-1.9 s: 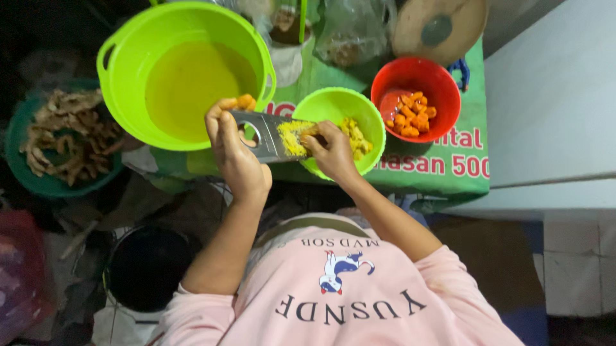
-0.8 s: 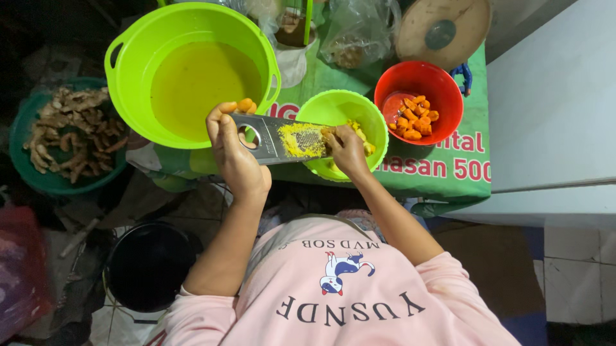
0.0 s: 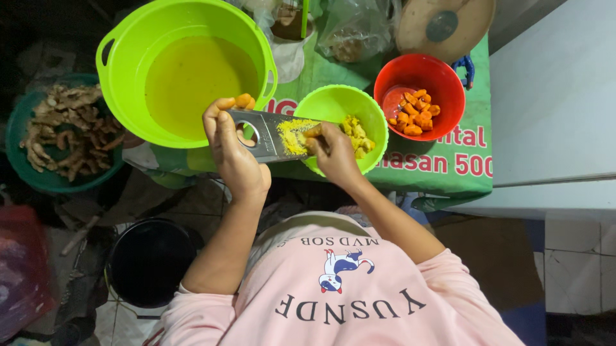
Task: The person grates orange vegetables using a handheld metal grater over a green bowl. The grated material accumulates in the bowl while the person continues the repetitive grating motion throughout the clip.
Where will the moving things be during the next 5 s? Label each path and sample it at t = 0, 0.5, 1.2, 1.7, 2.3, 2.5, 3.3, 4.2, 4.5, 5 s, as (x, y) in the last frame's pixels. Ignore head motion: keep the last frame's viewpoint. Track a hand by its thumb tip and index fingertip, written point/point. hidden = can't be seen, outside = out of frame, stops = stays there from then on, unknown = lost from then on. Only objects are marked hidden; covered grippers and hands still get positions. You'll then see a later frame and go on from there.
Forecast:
flat metal grater: (273, 136) (274, 135) (278, 137) (277, 136) (278, 137) (280, 135) (281, 135) (281, 134) (281, 133) (291, 133)
small yellow ginger nub: (310, 140) (305, 139) (328, 134) (313, 138) (321, 132) (333, 133) (310, 132) (298, 142) (302, 135) (330, 124)
left hand: (220, 114)/(231, 103) (224, 113)/(232, 101) (223, 113)/(232, 101) (225, 111)/(236, 100) (224, 113)/(236, 101) (228, 112)/(237, 98) (232, 111)/(241, 99) (234, 110)/(242, 98) (232, 109)/(241, 98) (241, 108)/(250, 95)
right hand: (312, 144)/(312, 139) (312, 147)/(309, 140) (327, 136)/(325, 131) (318, 143)/(316, 136) (324, 135)/(323, 129) (335, 132)/(332, 127) (316, 139)/(316, 134) (305, 146)/(302, 138) (306, 137)/(304, 134) (331, 125)/(328, 121)

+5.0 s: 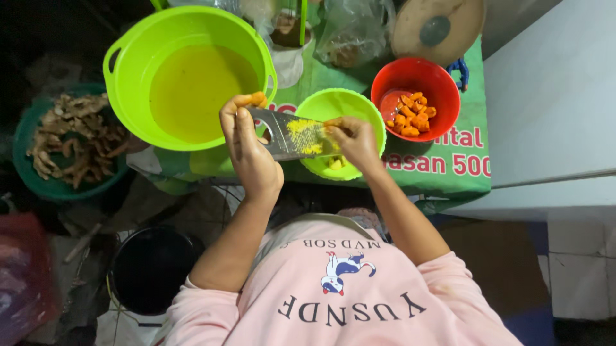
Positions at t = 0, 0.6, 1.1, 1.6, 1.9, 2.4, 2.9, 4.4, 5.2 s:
flat metal grater: (289, 135) (292, 136) (287, 133) (290, 135) (290, 136) (289, 136) (289, 137) (275, 138) (272, 140)
small yellow ginger nub: (327, 128) (338, 132) (310, 142) (351, 135) (332, 131) (333, 136) (335, 135) (327, 129) (317, 130)
right hand: (328, 128)/(326, 124) (335, 127)/(337, 126) (315, 143)/(311, 139) (353, 139)/(349, 131) (333, 135)/(332, 128) (330, 135)/(332, 130) (330, 132)/(334, 129) (326, 126)/(327, 124) (318, 129)/(317, 128)

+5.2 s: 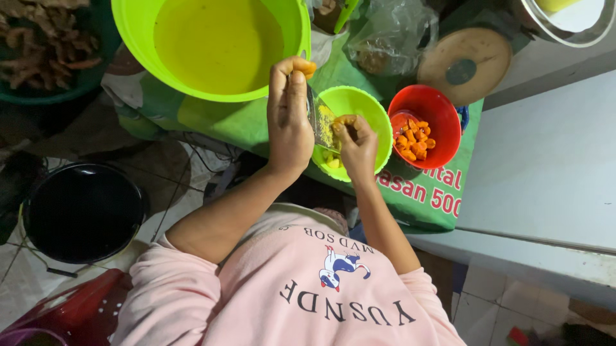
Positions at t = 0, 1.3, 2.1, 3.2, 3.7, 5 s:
flat metal grater: (321, 119) (321, 115) (324, 119) (322, 120) (317, 121) (305, 120)
small yellow ginger nub: (337, 126) (332, 129) (349, 130) (346, 128) (345, 132) (336, 134)
left hand: (296, 75)/(311, 68) (294, 75)/(308, 69) (295, 75)/(309, 70) (291, 75)/(305, 69) (289, 72)/(296, 72) (262, 72)/(283, 71)
right hand: (338, 125)/(338, 124) (336, 133)/(336, 132) (349, 127)/(347, 126) (345, 123)/(344, 122) (346, 130)/(346, 128) (339, 138)/(339, 130)

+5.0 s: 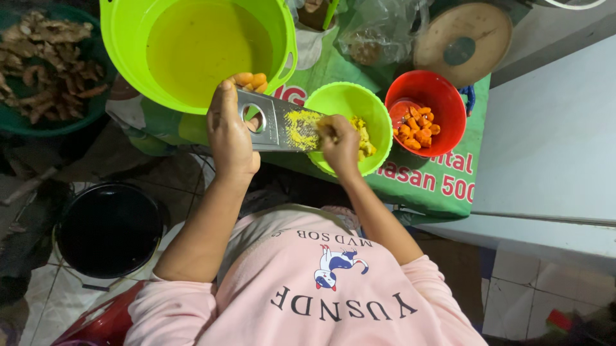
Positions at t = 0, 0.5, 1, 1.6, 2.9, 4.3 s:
flat metal grater: (277, 124) (275, 123) (276, 124) (279, 125) (279, 127) (289, 128)
small yellow ginger nub: (321, 130) (301, 132) (307, 132) (310, 128) (323, 123) (336, 122)
left hand: (224, 83)/(246, 79) (223, 83)/(245, 79) (224, 85)/(244, 81) (227, 86)/(247, 84) (226, 91)/(244, 87) (221, 93)/(240, 92)
right hand: (326, 134)/(323, 126) (310, 138)/(309, 133) (311, 136)/(311, 132) (315, 131)/(314, 128) (324, 124)/(323, 118) (336, 122)/(335, 117)

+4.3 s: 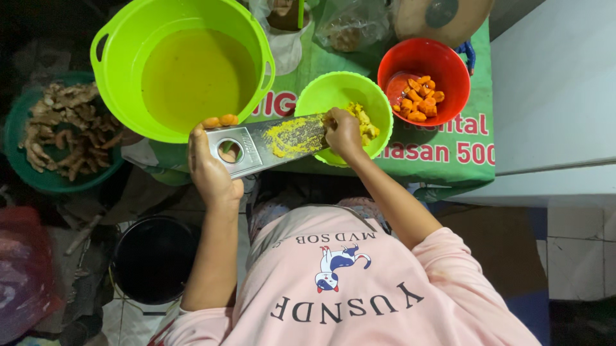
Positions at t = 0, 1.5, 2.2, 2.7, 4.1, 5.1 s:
flat metal grater: (268, 143) (280, 132) stops
left hand: (194, 129)/(212, 122) (218, 99)/(238, 90) (220, 100)/(237, 92) (219, 100)/(239, 92) (221, 97)/(241, 90) (224, 92)/(242, 83)
right hand: (326, 122)/(324, 117) (328, 126)/(329, 120) (327, 128)/(325, 122) (328, 125)/(327, 121) (322, 128)/(321, 126) (331, 142)/(327, 136)

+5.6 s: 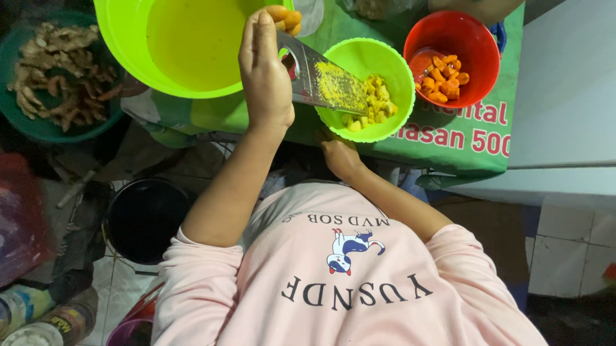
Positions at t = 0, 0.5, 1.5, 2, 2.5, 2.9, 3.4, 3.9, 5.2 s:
flat metal grater: (321, 81) (323, 81) (349, 68) (347, 67) (344, 69) (334, 68) stops
left hand: (261, 21)/(285, 18) (269, 21)/(292, 18) (292, 4)/(308, 3) (290, 4)/(309, 3) (305, 14)/(305, 1) (299, 16)/(302, 3) (297, 16)/(301, 4) (304, 14)/(308, 0) (304, 19)/(311, 6)
right hand: (326, 146)/(315, 132) (284, 122)/(282, 108) (449, 169)/(440, 163) (491, 124)/(489, 116) (415, 79)/(411, 73) (377, 88)/(364, 74) (376, 97)/(367, 79) (361, 77)/(360, 54) (348, 71)/(355, 52)

